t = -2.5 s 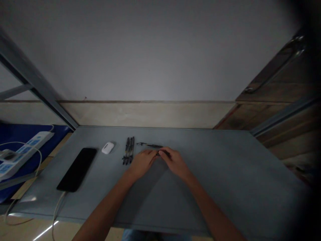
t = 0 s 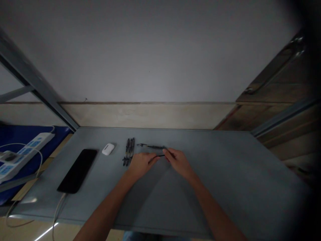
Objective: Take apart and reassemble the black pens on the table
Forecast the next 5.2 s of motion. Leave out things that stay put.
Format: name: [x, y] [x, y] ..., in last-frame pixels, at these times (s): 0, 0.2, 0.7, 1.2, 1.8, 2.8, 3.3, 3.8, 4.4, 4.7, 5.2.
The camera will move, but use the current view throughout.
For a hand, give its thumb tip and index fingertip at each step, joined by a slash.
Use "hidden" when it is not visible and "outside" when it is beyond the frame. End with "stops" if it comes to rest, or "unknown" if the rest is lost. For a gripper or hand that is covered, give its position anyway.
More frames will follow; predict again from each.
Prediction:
black pen: [160, 156] [160, 154] [160, 150] [159, 150] [158, 150] stops
left hand: [159, 157]/[156, 160] [156, 153]/[153, 158] [150, 147]/[149, 154] [149, 145]/[148, 154] [148, 145]/[147, 154] stops
right hand: [164, 149]/[168, 160] [165, 149]/[169, 160] [169, 146]/[171, 159] [169, 146]/[169, 158] [168, 147]/[167, 157] [167, 148]/[165, 155] [166, 148]/[164, 151] [165, 150]/[163, 152] [167, 147]/[166, 156] [166, 148]/[164, 152] [166, 149]/[163, 152]

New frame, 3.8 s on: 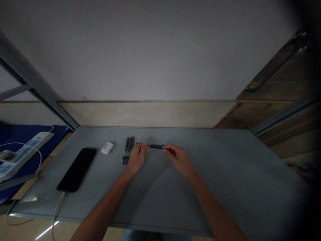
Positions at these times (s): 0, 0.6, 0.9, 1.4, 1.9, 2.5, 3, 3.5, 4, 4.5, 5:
left hand: [145, 143]/[145, 152] [147, 144]/[145, 154] [146, 144]/[145, 154] [145, 144]/[144, 153] [146, 143]/[145, 154] [148, 145]/[146, 155] [147, 145]/[145, 155] [148, 145]/[147, 155] [147, 144]/[146, 155] [149, 149]/[150, 157] [156, 153]/[156, 154]
right hand: [164, 149]/[162, 151] [166, 146]/[165, 155] [165, 147]/[163, 151] [164, 148]/[162, 151] [165, 148]/[162, 152] [166, 146]/[165, 157] [166, 146]/[166, 156] [166, 146]/[166, 157] [166, 146]/[166, 157] [166, 147]/[163, 147] [161, 152]/[160, 147]

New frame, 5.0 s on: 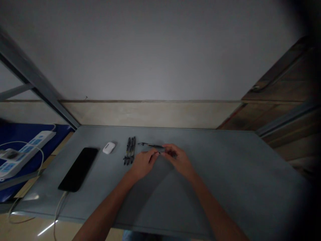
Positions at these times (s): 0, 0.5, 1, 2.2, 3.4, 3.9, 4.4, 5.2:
black pen: [160, 153] [169, 145] [164, 150] [162, 156] [160, 154] [159, 155] [151, 153] [163, 146]
left hand: [158, 154]/[158, 155] [155, 151]/[154, 153] [157, 154]/[157, 155] [162, 160]/[162, 157] [160, 157]/[158, 159] [162, 158]/[160, 159] [153, 147]/[153, 146] [157, 150]/[153, 155]
right hand: [163, 153]/[162, 147] [170, 147]/[171, 146] [172, 144]/[169, 145] [163, 152]/[167, 164] [161, 153]/[164, 161] [162, 153]/[167, 162] [161, 153]/[159, 155] [185, 140]/[168, 143]

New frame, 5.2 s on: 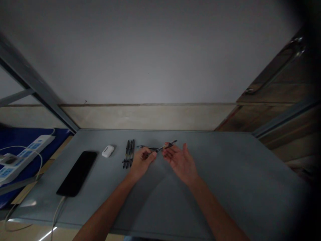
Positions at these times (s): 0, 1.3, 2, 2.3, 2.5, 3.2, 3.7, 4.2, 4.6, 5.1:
black pen: [161, 149] [181, 153] [181, 153] [182, 153] [183, 153] [182, 153] [182, 153] [179, 153] [183, 153] [183, 153]
left hand: [156, 152]/[152, 158] [162, 164]/[158, 169] stops
right hand: [183, 143]/[167, 145] [196, 141]/[191, 153] [197, 141]/[192, 153] [197, 142]/[194, 154] [198, 142]/[195, 153] [197, 142]/[194, 154] [198, 142]/[194, 153] [195, 142]/[192, 154] [201, 143]/[196, 153] [199, 144]/[195, 153]

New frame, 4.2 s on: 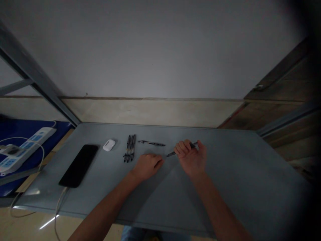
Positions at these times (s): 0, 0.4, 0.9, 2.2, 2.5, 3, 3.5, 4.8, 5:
black pen: [182, 149] [185, 149] [185, 149] [184, 150] [182, 150] [177, 151] [162, 146] [121, 142] [123, 141]
left hand: [164, 161]/[161, 163] [164, 161]/[161, 163] [163, 161]/[160, 163] [164, 162]/[161, 163] [164, 162]/[161, 163] [168, 164]/[164, 160] [157, 148]/[158, 148] [125, 137]/[123, 136] [126, 139]/[123, 139]
right hand: [199, 138]/[195, 150] [204, 139]/[198, 150] [202, 140]/[197, 149] [200, 139]/[194, 150] [199, 139]/[193, 150] [188, 137]/[182, 147] [178, 140]/[176, 147] [159, 153]/[163, 161] [160, 152]/[164, 160]

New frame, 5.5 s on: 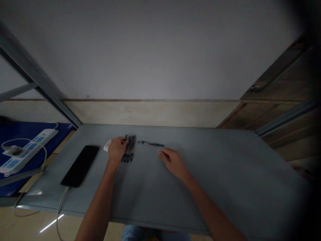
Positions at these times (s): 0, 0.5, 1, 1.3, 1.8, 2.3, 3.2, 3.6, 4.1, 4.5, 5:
black pen: [152, 143] [152, 143] [154, 146] [154, 149] [158, 153] [159, 152] [162, 152] [161, 152] [161, 151] [162, 149] [154, 149]
left hand: [127, 141]/[125, 141] [127, 137]/[125, 139] [149, 149]/[153, 144] [149, 150]/[153, 148] [156, 155]/[156, 153] [158, 153]/[157, 154] [160, 156]/[160, 153] [158, 155]/[159, 152] [159, 155]/[158, 154] [158, 151]/[158, 153] [156, 148]/[156, 153]
right hand: [160, 151]/[162, 159] [162, 150]/[159, 149] [161, 151]/[156, 147] [162, 151]/[156, 146] [162, 155]/[158, 156] [162, 154]/[159, 155] [166, 149]/[164, 150] [161, 154]/[159, 150] [162, 153]/[159, 147] [169, 145]/[168, 144] [173, 143]/[175, 150]

